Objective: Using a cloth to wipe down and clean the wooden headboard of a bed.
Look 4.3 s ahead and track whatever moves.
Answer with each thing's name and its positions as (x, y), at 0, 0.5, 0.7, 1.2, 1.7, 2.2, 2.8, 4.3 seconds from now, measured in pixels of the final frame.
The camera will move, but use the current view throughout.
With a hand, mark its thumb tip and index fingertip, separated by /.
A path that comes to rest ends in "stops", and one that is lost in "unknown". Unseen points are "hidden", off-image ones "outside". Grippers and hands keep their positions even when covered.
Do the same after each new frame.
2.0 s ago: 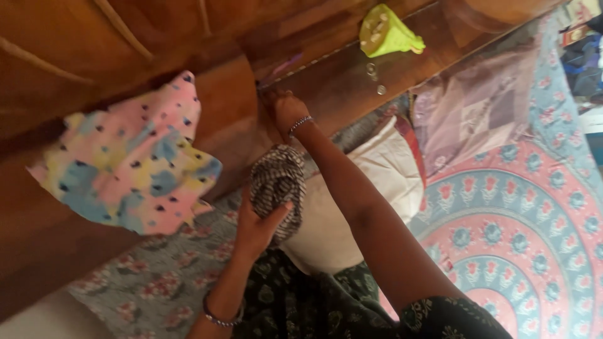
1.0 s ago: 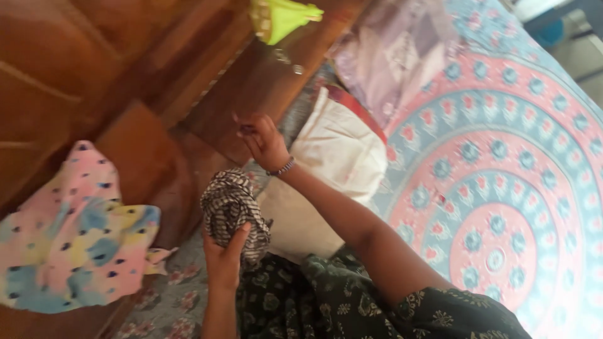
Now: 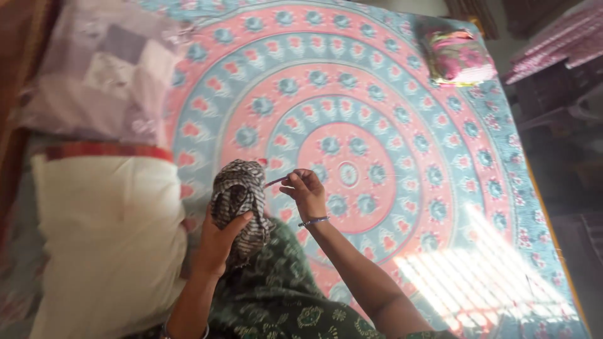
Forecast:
black and white checked cloth: (240, 205) (319, 94) (326, 64) (304, 42) (277, 9) outside outside outside
thin purple tail comb: (278, 181) (336, 138) (341, 127) (324, 106) (307, 87) (350, 80) (376, 85) (419, 90)
left hand: (247, 217)/(234, 193) (327, 97)/(314, 82) (333, 63)/(317, 50) (308, 42)/(301, 36) outside/(276, 2) outside outside outside
right hand: (294, 177)/(295, 173) (356, 118)/(355, 118) (368, 102)/(367, 103) (353, 77)/(353, 77) (332, 44)/(334, 47) (402, 36)/(402, 37) (433, 32)/(434, 33) (484, 40)/(482, 42)

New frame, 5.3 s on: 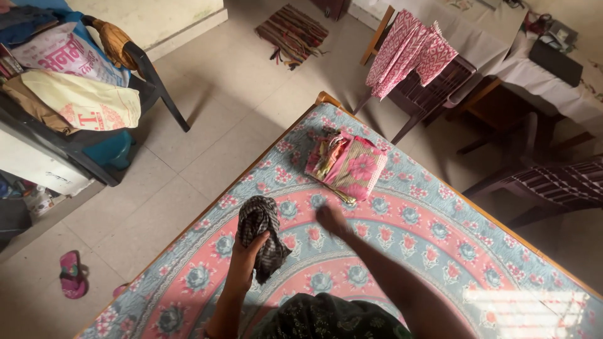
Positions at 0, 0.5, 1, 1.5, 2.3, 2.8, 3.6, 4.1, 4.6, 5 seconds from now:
black and white checked cloth: (261, 235) (260, 245) (295, 261) (315, 263) (311, 239) (318, 242) (331, 122) (331, 122) (331, 122) hidden
thin purple tail comb: (253, 140) (170, 53) (189, 55) (189, 55) (189, 55) (189, 55) (189, 55) hidden hidden hidden
left hand: (265, 236)/(258, 220) (259, 239)/(254, 228) (303, 254)/(294, 249) (336, 260)/(322, 259) (321, 232)/(316, 234) (306, 251)/(300, 250) (305, 245)/(299, 244) (371, 278)/(362, 256) (432, 323)/(427, 296) (435, 320)/(433, 298)
right hand: (316, 212)/(319, 213) (248, 208)/(246, 202) (325, 246)/(324, 238) (379, 281)/(376, 274) (321, 243)/(323, 234) (328, 236)/(326, 234) (325, 264)/(323, 256) (410, 303)/(427, 286) outside outside

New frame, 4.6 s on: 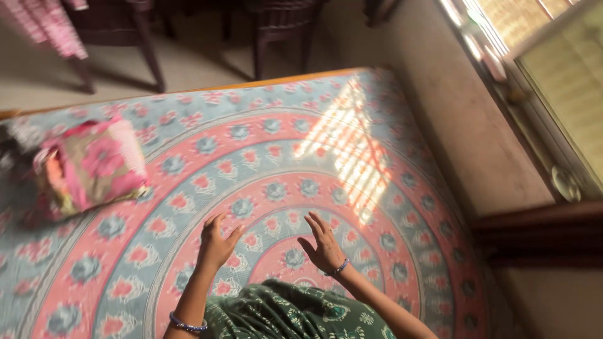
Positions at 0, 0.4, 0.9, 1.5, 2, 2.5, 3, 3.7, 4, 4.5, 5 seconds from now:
left hand: (242, 228)/(226, 213) (247, 221)/(237, 204) (286, 242)/(286, 203) outside/(413, 314) outside/(431, 325) outside outside outside outside outside outside
right hand: (300, 240)/(306, 215) (295, 236)/(307, 213) (323, 279)/(361, 272) outside outside outside outside outside outside outside outside

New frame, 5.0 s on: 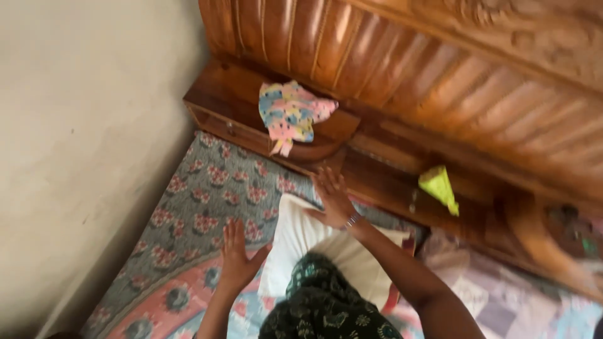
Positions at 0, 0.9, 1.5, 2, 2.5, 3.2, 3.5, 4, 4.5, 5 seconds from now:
pink, blue and yellow heart-print cloth: (292, 113) (307, 114) (345, 157) (355, 156) outside outside outside outside outside outside
left hand: (270, 249)/(239, 221) (293, 162)/(263, 155) (318, 130)/(324, 128) (359, 116)/(379, 126) (237, 18)/(241, 6) outside outside outside outside outside
right hand: (305, 211)/(314, 173) (316, 122)/(314, 108) (382, 159)/(382, 135) (353, 182)/(390, 150) outside outside outside outside outside outside

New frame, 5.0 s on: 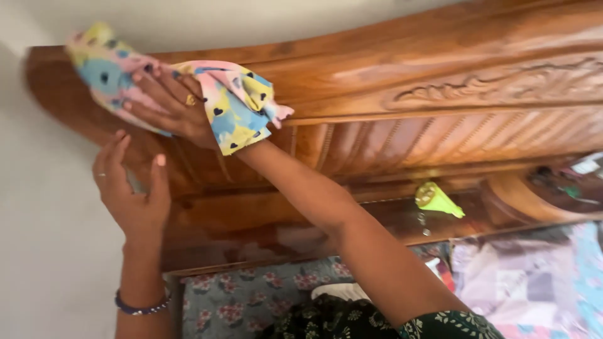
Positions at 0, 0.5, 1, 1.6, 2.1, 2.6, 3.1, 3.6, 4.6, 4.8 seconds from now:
pink, blue and yellow heart-print cloth: (184, 94) (433, 65) (472, 89) (195, 147) (330, 137) (503, 126) (434, 49) (549, 13) (434, 48) (464, 43)
left hand: (161, 157)/(128, 143) (247, 123)/(232, 101) (204, 207)/(188, 190) (151, 273)/(134, 262) (251, 193)/(241, 172) (360, 83)/(358, 52) (392, 45)/(385, 18) (374, 29)/(367, 20) (378, 31)/(368, 17) (355, 41)/(353, 25)
right hand: (177, 102)/(134, 95) (452, 66)/(497, 20) (414, 85)/(442, 92) (192, 157)/(175, 139) (333, 154)/(310, 132) (536, 122)/(548, 96) (381, 52)/outside outside (382, 79)/(400, 19) (413, 76)/(435, 15)

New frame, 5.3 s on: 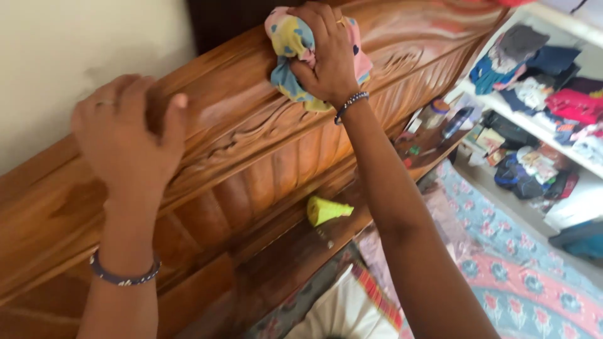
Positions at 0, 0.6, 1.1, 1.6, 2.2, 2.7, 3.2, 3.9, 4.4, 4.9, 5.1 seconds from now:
pink, blue and yellow heart-print cloth: (316, 57) (384, 26) (407, 17) (337, 46) (59, 224) (239, 111) (392, 44) (278, 84) (14, 229) outside outside
left hand: (168, 106)/(147, 89) (176, 86)/(142, 86) (192, 87)/(144, 79) (160, 97)/(132, 85) (70, 203)/(28, 190) (194, 132)/(164, 111) (214, 100)/(182, 83) (201, 178)/(148, 150) outside outside outside
right hand: (291, 58)/(293, 12) (384, 22)/outside (408, 6)/outside (325, 36)/outside (38, 289)/outside (225, 152)/(198, 129) (377, 52)/(403, 23) (245, 113)/(255, 72) outside outside outside

